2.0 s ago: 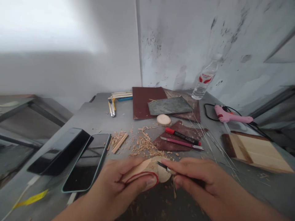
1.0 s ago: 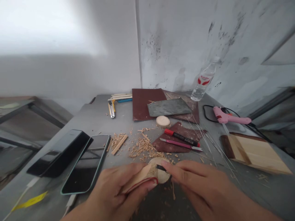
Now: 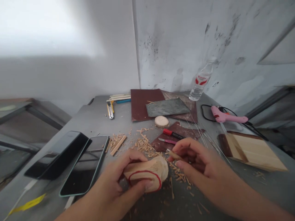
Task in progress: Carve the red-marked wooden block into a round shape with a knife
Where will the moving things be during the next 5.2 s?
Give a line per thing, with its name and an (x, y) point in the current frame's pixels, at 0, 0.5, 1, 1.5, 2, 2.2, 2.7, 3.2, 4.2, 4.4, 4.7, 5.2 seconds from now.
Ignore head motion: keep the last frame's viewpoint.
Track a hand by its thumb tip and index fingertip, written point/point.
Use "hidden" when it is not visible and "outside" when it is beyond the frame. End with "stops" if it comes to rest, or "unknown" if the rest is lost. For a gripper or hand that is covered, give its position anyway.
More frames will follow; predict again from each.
wooden block with red circle marking: (144, 174) (135, 162) (136, 157) (137, 166) (141, 169) (146, 169) (143, 169) (139, 168) (140, 168) (137, 166) stops
wooden-handled carving knife: (181, 159) (188, 152) (186, 150) (200, 152) (173, 144) (175, 144) (182, 141) (182, 140) (179, 138) (179, 136) (184, 138) (184, 148)
left hand: (146, 179)/(146, 166) (140, 163)/(139, 146) (139, 158)/(136, 146) (143, 163)/(144, 142) (145, 173)/(152, 149) (148, 173)/(161, 152) (144, 171)/(151, 149) (142, 173)/(142, 156) (143, 171)/(142, 159) (139, 169)/(140, 154) (136, 166)/(137, 152) (138, 170)/(141, 160)
right hand: (175, 157)/(171, 155) (180, 154)/(177, 159) (178, 152)/(184, 164) (203, 118)/(210, 173) (168, 125)/(178, 149) (168, 127)/(178, 149) (179, 121)/(188, 146) (178, 119)/(189, 145) (173, 121)/(182, 144) (174, 119)/(180, 137) (180, 110)/(187, 141) (176, 130)/(186, 153)

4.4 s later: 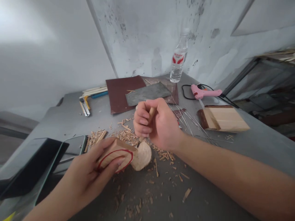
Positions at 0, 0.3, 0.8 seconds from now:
wooden-handled carving knife: (151, 117) (155, 117) (152, 127)
left hand: (119, 159)/(119, 143) (117, 156)/(117, 142) (118, 159)/(121, 149)
right hand: (143, 99)/(151, 117) (147, 88)/(159, 119) (140, 109)/(156, 131)

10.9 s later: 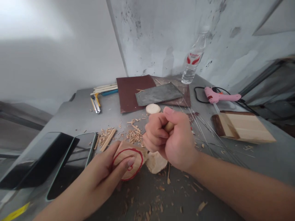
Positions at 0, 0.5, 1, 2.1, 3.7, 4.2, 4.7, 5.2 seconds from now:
wooden block with red circle marking: hidden hidden (125, 161) (81, 147) (88, 151) (94, 151) (95, 151) (85, 147)
wooden-handled carving knife: (167, 130) (169, 122) (171, 115) hidden hidden hidden (164, 217) hidden
round wooden disc: (156, 161) (156, 161) (156, 161) (147, 148) (142, 157) (147, 186) outside (127, 189)
right hand: (158, 106)/(170, 134) (140, 115)/(149, 146) (156, 93)/(173, 121) (166, 142)/(142, 141) (143, 172)/(146, 152) outside (162, 218)/(160, 206) (127, 219)/(131, 182)

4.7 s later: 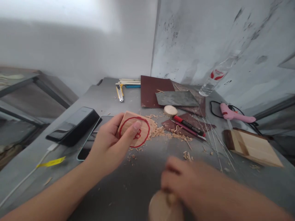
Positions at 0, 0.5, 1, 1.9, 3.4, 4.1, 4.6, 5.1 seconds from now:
wooden block with red circle marking: (136, 130) (129, 124) (127, 124) (145, 144) (147, 141) stops
wooden-handled carving knife: (172, 199) hidden hidden (186, 128) (161, 136) (159, 134) (158, 137) (163, 140)
round wooden disc: (165, 207) (145, 169) (157, 134) (160, 150) stops
left hand: (144, 124)/(139, 128) (135, 116)/(133, 122) (132, 114)/(130, 120) (150, 138)/(148, 143) (156, 149)/(151, 127) (154, 150)/(151, 126) (156, 150)/(150, 131) (154, 149)/(152, 129)
right hand: (170, 200)/(171, 190) (144, 191)/(148, 165) (156, 143)/(158, 132) (174, 125)/(169, 139) (158, 94)/(161, 114) (170, 87)/(168, 114) (155, 95)/(160, 115) (166, 96)/(166, 120)

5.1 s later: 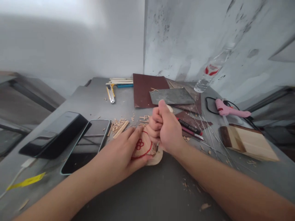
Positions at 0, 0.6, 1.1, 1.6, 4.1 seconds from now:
left hand: (150, 154)/(147, 131) (149, 154)/(149, 144) (150, 154)/(149, 132) unknown
right hand: (158, 95)/(161, 121) (123, 116)/(143, 139) (157, 98)/(164, 128) (120, 117)/(140, 138) (136, 116)/(148, 137)

